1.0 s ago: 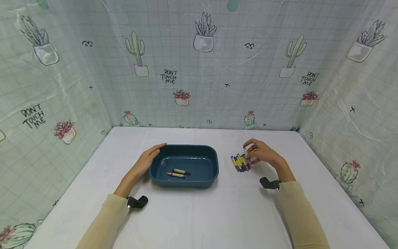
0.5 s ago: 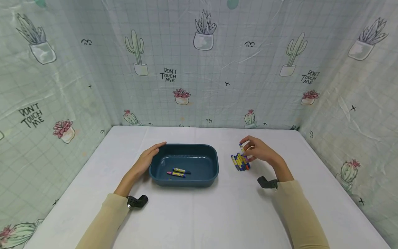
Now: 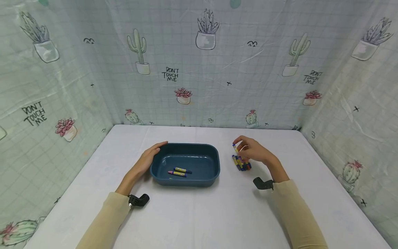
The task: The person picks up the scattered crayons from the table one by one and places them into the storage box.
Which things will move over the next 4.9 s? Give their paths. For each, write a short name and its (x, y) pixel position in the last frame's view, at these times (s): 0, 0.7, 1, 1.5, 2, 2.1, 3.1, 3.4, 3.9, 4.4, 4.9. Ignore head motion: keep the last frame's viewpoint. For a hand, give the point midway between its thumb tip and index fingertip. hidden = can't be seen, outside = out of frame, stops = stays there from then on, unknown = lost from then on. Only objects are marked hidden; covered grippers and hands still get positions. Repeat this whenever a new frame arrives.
purple crayon: (237, 151) (223, 147) (214, 147) (203, 148) (195, 150) (193, 151) (183, 161) (183, 164) (183, 167) stops
right hand: (234, 149) (218, 144) (209, 144) (197, 145) (189, 148) (188, 149) (178, 161) (177, 164) stops

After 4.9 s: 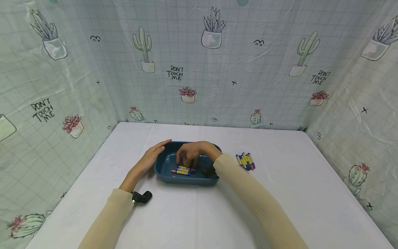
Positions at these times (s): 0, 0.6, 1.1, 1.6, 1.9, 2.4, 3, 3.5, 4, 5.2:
right hand: (180, 166) (184, 158) (205, 149) (229, 145) (242, 147) (250, 154) stops

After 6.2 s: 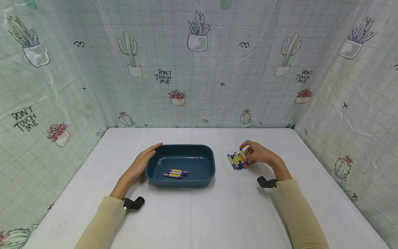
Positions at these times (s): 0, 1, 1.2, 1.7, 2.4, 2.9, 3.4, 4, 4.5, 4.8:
dark blue crayon: (243, 156) (242, 155) (242, 154) (239, 154) (232, 152) (221, 147) (207, 145) (191, 148) (182, 157) (180, 162)
right hand: (241, 154) (240, 152) (240, 152) (237, 152) (230, 151) (218, 145) (204, 144) (188, 147) (178, 156) (175, 161)

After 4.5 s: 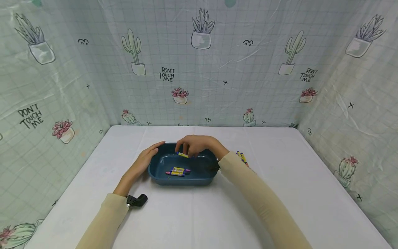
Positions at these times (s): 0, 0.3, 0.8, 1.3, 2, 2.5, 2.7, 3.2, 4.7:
dark blue crayon: (185, 155) (182, 160) (180, 164) (180, 167) stops
right hand: (180, 155) (177, 160) (175, 163) (175, 165) (174, 168) (175, 167) (177, 164) (181, 156) (219, 141)

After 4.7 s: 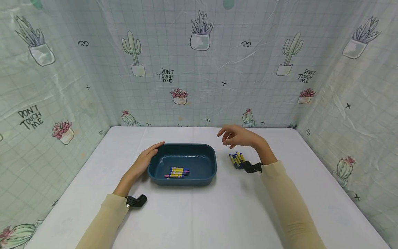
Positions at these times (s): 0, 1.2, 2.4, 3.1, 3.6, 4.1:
right hand: (219, 140) (240, 154) (242, 156) stops

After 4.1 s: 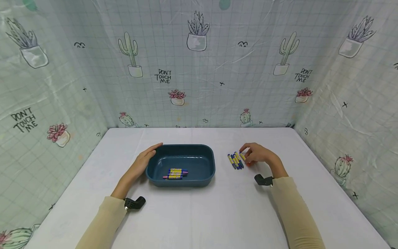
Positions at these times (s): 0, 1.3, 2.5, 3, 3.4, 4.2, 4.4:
red-orange crayon: (244, 158) (245, 157) (245, 155) (245, 155) (244, 154) (241, 153) (239, 153)
right hand: (241, 158) (242, 155) (242, 153) (242, 152) (242, 152) (238, 151) (236, 151)

